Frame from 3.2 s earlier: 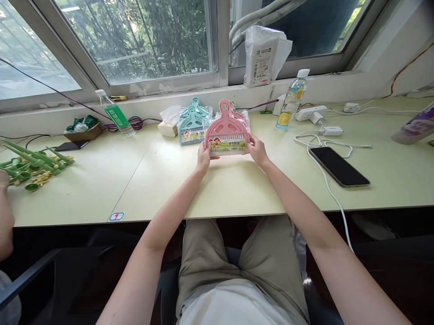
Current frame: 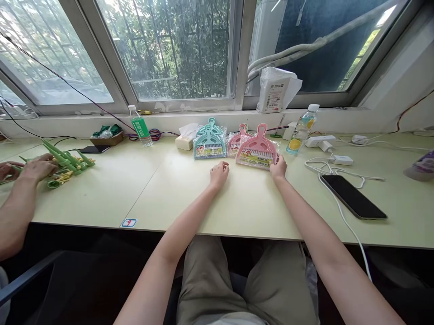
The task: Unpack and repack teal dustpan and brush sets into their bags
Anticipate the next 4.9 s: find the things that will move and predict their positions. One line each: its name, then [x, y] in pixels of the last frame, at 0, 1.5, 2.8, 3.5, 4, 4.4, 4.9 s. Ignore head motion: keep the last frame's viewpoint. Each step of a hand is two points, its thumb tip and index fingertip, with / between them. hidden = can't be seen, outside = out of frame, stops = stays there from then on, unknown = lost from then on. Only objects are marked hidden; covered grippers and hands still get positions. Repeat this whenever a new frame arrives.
bagged pink dustpan and brush set: [258, 150] [245, 145] [245, 137] stops
teal dustpan: [210, 141] [210, 141] [209, 157] [214, 165] [222, 160] [231, 155] [223, 151]
small teal brush: [210, 140] [210, 140] [208, 156] [213, 163] [221, 158] [229, 153] [221, 149]
colorful paper label: [210, 152] [210, 152] [210, 163] [216, 170] [223, 167] [230, 164] [229, 156]
clear plastic bag: [210, 143] [210, 143] [209, 157] [214, 165] [223, 159] [232, 154] [224, 151]
left hand: [227, 167]/[228, 166] [201, 161]/[200, 156] [190, 161]/[189, 160] [199, 164]/[192, 163] unknown
right hand: [270, 162]/[273, 154] [255, 154]/[263, 145] [243, 150]/[248, 138] [239, 154]/[246, 142] [243, 151]/[245, 142] [233, 173]/[227, 171] [236, 162]/[232, 162]

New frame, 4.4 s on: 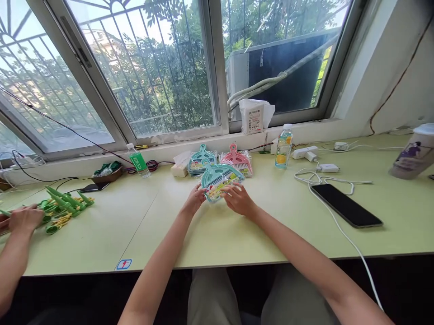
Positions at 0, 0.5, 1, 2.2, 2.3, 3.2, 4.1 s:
teal dustpan: [221, 180] [214, 177] [222, 177] [237, 169] [241, 168] [228, 188] [238, 202]
small teal brush: [220, 178] [213, 175] [221, 176] [236, 168] [239, 166] [227, 187] [233, 199]
colorful paper label: [221, 189] [221, 181] [228, 186] [244, 180] [248, 177] [294, 188] [292, 195]
clear plastic bag: [221, 180] [214, 177] [216, 179] [187, 185] [191, 181] stops
left hand: [208, 188]/[206, 182] [206, 189]/[205, 182] [210, 191]/[210, 179] [176, 187]/[173, 183] [179, 188]/[169, 183] [214, 180]/[218, 184] [225, 185]/[229, 191]
right hand: [227, 197]/[220, 195] [229, 185]/[226, 185] [230, 183]/[234, 181] [246, 173]/[249, 172] [250, 172]/[253, 170] [294, 178]/[279, 172] [233, 185]/[234, 189]

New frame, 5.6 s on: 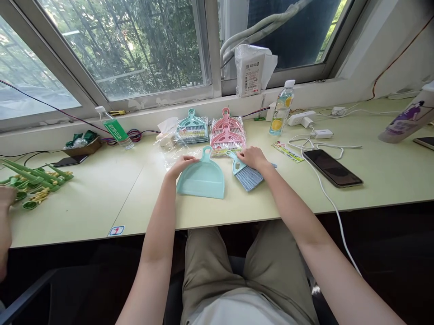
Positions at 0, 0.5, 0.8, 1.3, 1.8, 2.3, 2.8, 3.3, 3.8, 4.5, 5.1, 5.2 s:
teal dustpan: [202, 179] [213, 177] [213, 177] [213, 177] [213, 177] [213, 177] [213, 177] [206, 161] [233, 168] [229, 179] stops
small teal brush: [244, 172] [246, 166] [245, 164] [245, 161] [245, 161] [245, 161] [243, 164] [245, 144] [228, 165] [227, 176] stops
left hand: [201, 160]/[200, 164] [206, 161]/[204, 165] [198, 153]/[201, 162] [190, 156]/[194, 161] [180, 156]/[185, 159] [189, 155]/[191, 158] [208, 162]/[206, 164] [195, 150]/[195, 151] [227, 159]/[226, 153] [225, 161]/[225, 163] [224, 160]/[223, 161] [222, 159]/[223, 159]
right hand: [239, 153]/[243, 158] [240, 153]/[243, 154] [244, 147]/[245, 150] [253, 143]/[254, 147] [292, 139]/[289, 142] [274, 140]/[273, 143] [235, 157]/[239, 156] [250, 134]/[247, 139] [228, 152]/[228, 154] [222, 160]/[223, 161] [221, 160]/[223, 157] [222, 157]/[224, 155]

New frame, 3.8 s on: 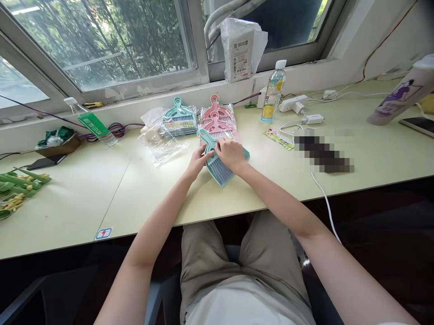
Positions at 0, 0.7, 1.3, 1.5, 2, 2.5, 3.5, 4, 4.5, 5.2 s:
teal dustpan: [223, 161] [220, 172] [219, 171] [219, 169] [218, 153] [210, 148] [207, 146] [210, 145] [210, 145] [202, 140]
small teal brush: [218, 158] [218, 169] [217, 169] [217, 167] [217, 151] [208, 146] [205, 144] [208, 144] [208, 144] [199, 138]
colorful paper label: [279, 139] [279, 139] [279, 139] [279, 139] [280, 142] hidden hidden [202, 168] [203, 166] [198, 151]
left hand: [216, 151]/[215, 145] [214, 154]/[215, 155] [213, 153]/[212, 154] [212, 152]/[212, 152] [210, 152]/[210, 151] [202, 150]/[200, 146] [195, 144]/[196, 145] [207, 149]/[206, 144] [210, 156]/[207, 144] [200, 148]/[193, 141]
right hand: [217, 144]/[218, 146] [212, 152]/[213, 154] [211, 153]/[213, 150] [212, 149]/[214, 147] [264, 136]/[269, 130] unknown

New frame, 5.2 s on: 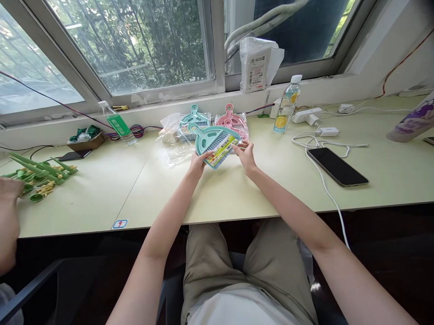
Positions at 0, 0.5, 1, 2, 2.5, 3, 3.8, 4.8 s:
clear plastic bag: [179, 146] [179, 146] [179, 146] [179, 146] [179, 138] [195, 125] [207, 125] [211, 127]
left hand: [213, 152]/[207, 144] [218, 153]/[211, 146] [218, 153]/[212, 145] [194, 152]/[195, 156] [180, 155]/[187, 146] [187, 152]/[194, 138] [196, 150]/[205, 140] [204, 145]/[208, 143]
right hand: [232, 144]/[240, 140] [227, 149]/[231, 145] [225, 151]/[228, 149] [227, 150]/[231, 147] [224, 154]/[229, 150] [223, 154]/[228, 150] [227, 149]/[232, 146] [227, 148]/[231, 147]

